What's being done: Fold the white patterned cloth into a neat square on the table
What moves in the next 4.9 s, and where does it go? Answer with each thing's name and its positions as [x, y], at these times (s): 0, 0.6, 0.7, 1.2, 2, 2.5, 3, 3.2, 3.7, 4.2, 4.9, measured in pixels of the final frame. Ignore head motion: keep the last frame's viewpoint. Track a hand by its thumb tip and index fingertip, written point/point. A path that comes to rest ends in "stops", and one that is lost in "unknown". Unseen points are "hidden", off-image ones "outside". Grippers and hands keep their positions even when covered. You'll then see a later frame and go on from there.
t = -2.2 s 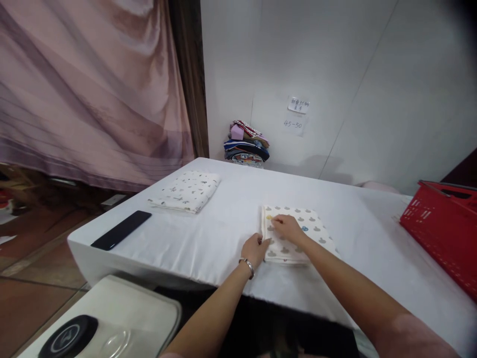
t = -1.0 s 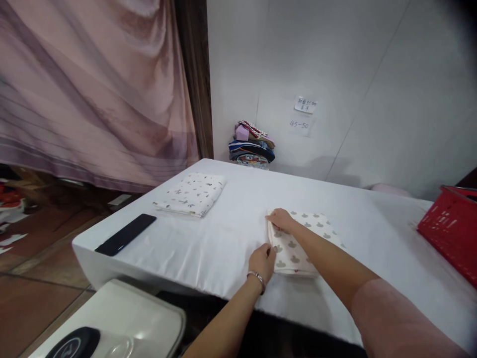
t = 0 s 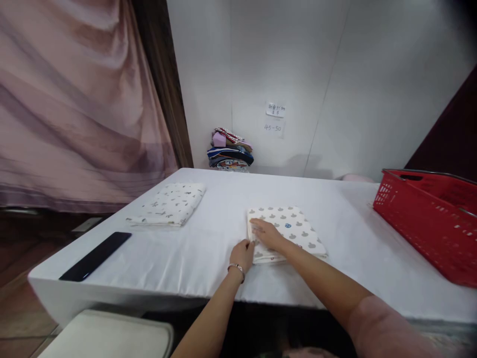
left hand: [252, 242]/[253, 249] [268, 235]/[264, 228] [265, 235]/[262, 227] [266, 235]/[262, 226] [267, 250]/[271, 244] [271, 241]/[268, 244] [271, 240]/[266, 242] [271, 239]/[266, 243] [274, 246]/[269, 242] stops
right hand: [256, 231]/[249, 222] [265, 238]/[260, 229] [275, 237]/[270, 230] [328, 243]/[322, 238] [322, 255]/[317, 244] [324, 253]/[317, 244] [324, 258]/[318, 251] [323, 256]/[318, 248] [321, 254]/[319, 248] [319, 252]/[317, 250] [321, 255]/[316, 249]

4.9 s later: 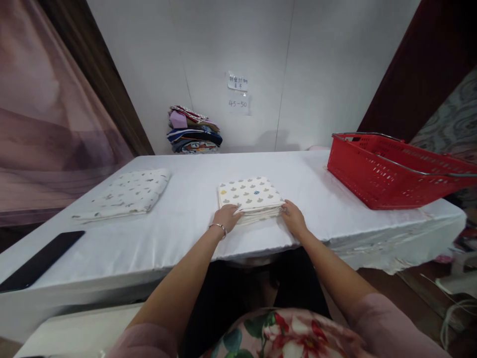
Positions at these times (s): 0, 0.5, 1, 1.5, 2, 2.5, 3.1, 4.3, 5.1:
left hand: [242, 212]/[241, 211] [242, 213]/[241, 212] [243, 213]/[242, 212] [247, 201]/[243, 202] [255, 194]/[252, 187] [260, 201]/[256, 194] [250, 211]/[252, 207] stops
right hand: [284, 212]/[280, 208] [283, 211]/[280, 207] [282, 209]/[279, 206] [282, 208]/[276, 205] [286, 210]/[281, 209] [280, 211]/[276, 210] [273, 214]/[270, 214] [268, 216]/[265, 217] [264, 217]/[263, 218]

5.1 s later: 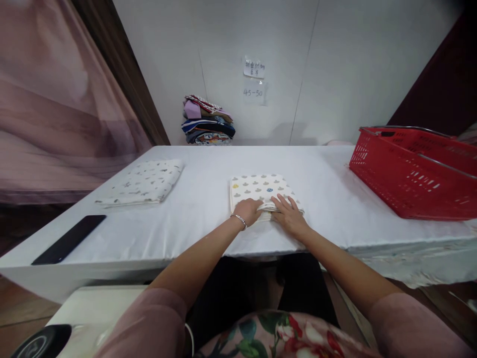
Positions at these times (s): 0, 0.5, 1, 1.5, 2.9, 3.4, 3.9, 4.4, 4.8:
left hand: [262, 211]/[262, 206] [262, 210]/[261, 206] [262, 210]/[262, 205] [263, 210]/[262, 206] [260, 215]/[264, 210] [262, 212]/[262, 208] [260, 216]/[263, 211] [238, 220]/[249, 213] [233, 221]/[246, 214]
right hand: [275, 216]/[274, 217] [272, 215]/[272, 216] [272, 215]/[271, 216] [273, 217]/[270, 218] [275, 218]/[269, 214] [285, 216]/[280, 213] [286, 214]/[280, 205] [285, 219]/[277, 210] [285, 221]/[278, 211]

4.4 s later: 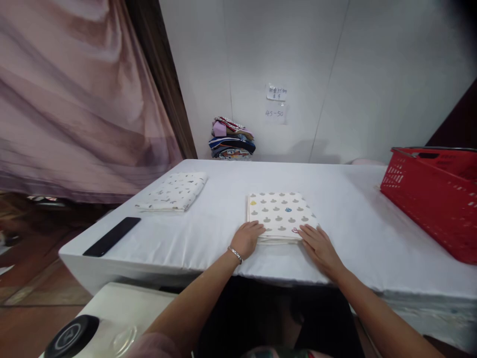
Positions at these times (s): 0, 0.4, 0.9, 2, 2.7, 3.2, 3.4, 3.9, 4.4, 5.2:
left hand: [255, 236]/[267, 230] [250, 237]/[263, 231] [248, 218]/[252, 217] [254, 204]/[250, 208] [251, 225]/[247, 228] [258, 235]/[252, 224] [257, 232]/[256, 229] [253, 230]/[252, 231] [261, 239]/[268, 232] [251, 224]/[253, 211]
right hand: [305, 242]/[296, 231] [304, 244]/[297, 231] [304, 245]/[296, 231] [304, 245]/[295, 232] [305, 245]/[295, 230] [306, 242]/[302, 229] [307, 242]/[302, 229] [306, 244]/[300, 229] [306, 243]/[300, 229] [300, 219]/[306, 207]

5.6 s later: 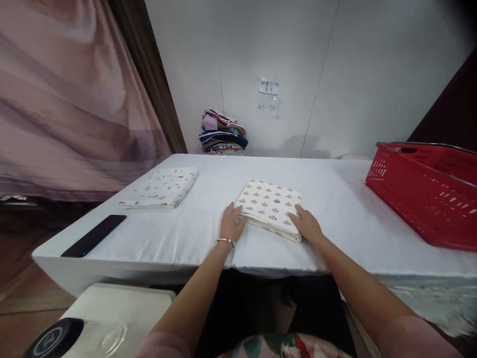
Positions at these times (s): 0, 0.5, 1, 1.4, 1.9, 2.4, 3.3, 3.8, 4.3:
left hand: [243, 220]/[242, 206] [242, 216]/[247, 209] [260, 227]/[264, 222] [255, 225]/[257, 217] [251, 226]/[253, 219] [246, 218]/[245, 219] [270, 234]/[272, 225] [286, 234]/[287, 233] [288, 234]/[290, 233]
right hand: [292, 214]/[295, 206] [276, 229]/[270, 218] [277, 227]/[269, 218] [278, 228]/[271, 219] [272, 222]/[266, 215] [269, 229]/[263, 218] [289, 224]/[284, 216] [293, 221]/[287, 215] [291, 219]/[287, 214]

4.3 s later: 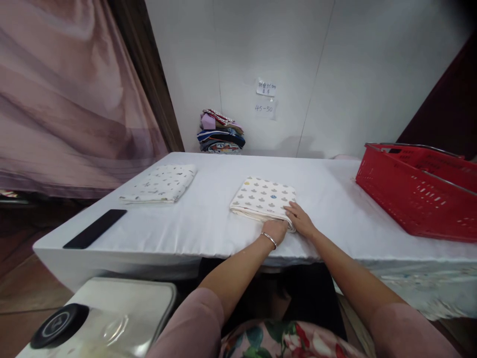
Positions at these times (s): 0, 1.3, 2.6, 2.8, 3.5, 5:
left hand: [283, 226]/[285, 226] [284, 233]/[287, 230] [249, 212]/[252, 206] [246, 210]/[249, 205] [240, 209]/[245, 207] [253, 208]/[254, 200]
right hand: [286, 212]/[283, 208] [284, 213]/[281, 207] [271, 227]/[265, 214] [273, 226]/[265, 213] [273, 227]/[265, 213] [270, 221]/[264, 213]

